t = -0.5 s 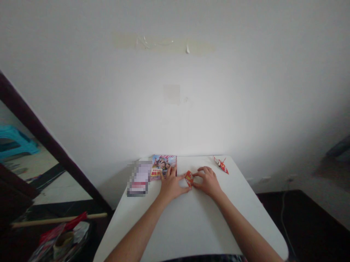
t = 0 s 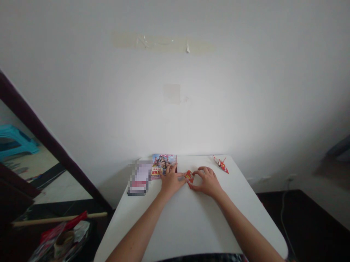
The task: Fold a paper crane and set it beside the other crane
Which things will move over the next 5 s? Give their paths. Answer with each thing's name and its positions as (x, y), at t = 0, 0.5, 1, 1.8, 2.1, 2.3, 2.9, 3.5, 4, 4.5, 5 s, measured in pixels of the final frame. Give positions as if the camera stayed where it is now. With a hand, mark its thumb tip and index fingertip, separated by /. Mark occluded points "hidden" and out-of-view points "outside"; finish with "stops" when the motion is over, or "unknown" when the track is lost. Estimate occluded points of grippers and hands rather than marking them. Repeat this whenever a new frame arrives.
left hand: (188, 179)/(185, 176) (189, 181)/(186, 176) (191, 189)/(185, 175) (186, 179)/(185, 175) (189, 184)/(185, 176) (190, 187)/(185, 175) (190, 188)/(186, 175) (188, 184)/(186, 174) (186, 183)/(186, 174) (185, 181)/(185, 175) (184, 178)/(184, 176)
right hand: (191, 185)/(193, 175) (194, 180)/(193, 175) (194, 177)/(193, 174) (191, 187)/(193, 174) (194, 177)/(193, 175) (194, 175)/(193, 174) (192, 182)/(192, 175) (190, 187)/(191, 173) (194, 181)/(192, 175) (194, 179)/(192, 176) (194, 176)/(193, 176)

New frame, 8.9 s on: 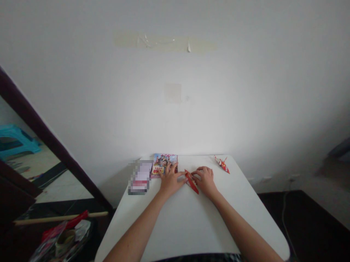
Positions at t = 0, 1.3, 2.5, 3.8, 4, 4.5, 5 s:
red patterned folding paper: (191, 181) (190, 173) (188, 174) (190, 178) stops
left hand: (187, 180)/(186, 174) (183, 177)/(180, 165) (185, 178)/(182, 166) (185, 180)/(188, 176) stops
right hand: (194, 177)/(192, 174) (196, 175)/(197, 175) (193, 181)/(194, 183) (193, 181)/(190, 175) stops

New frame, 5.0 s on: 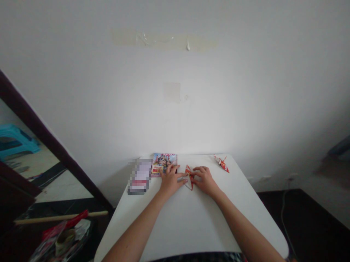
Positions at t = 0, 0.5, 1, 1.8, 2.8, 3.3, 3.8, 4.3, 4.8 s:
right hand: (192, 180)/(190, 175) (193, 175)/(192, 176) (195, 178)/(193, 177) (196, 181)/(192, 180) (194, 179)/(194, 182) (194, 176)/(193, 179) stops

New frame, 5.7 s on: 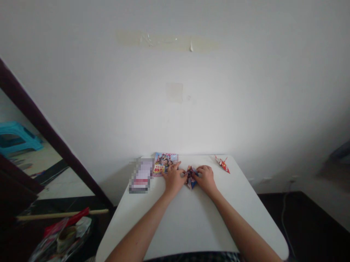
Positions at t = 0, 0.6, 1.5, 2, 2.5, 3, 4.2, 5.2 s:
left hand: (186, 175)/(186, 175) (187, 175)/(187, 174) (187, 176)/(187, 174) (187, 175)/(187, 174) (188, 175)/(187, 174) (187, 175)/(187, 174) (187, 176)/(187, 175) (190, 185)/(186, 175)

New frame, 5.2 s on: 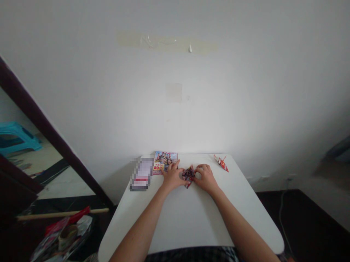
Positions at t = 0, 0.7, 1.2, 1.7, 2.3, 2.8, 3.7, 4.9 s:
left hand: (189, 184)/(185, 174) (189, 185)/(186, 173) (189, 184)/(185, 173) (189, 184)/(186, 172) (190, 183)/(186, 173) (187, 172)/(188, 167) (185, 168)/(187, 169) (188, 173)/(187, 172)

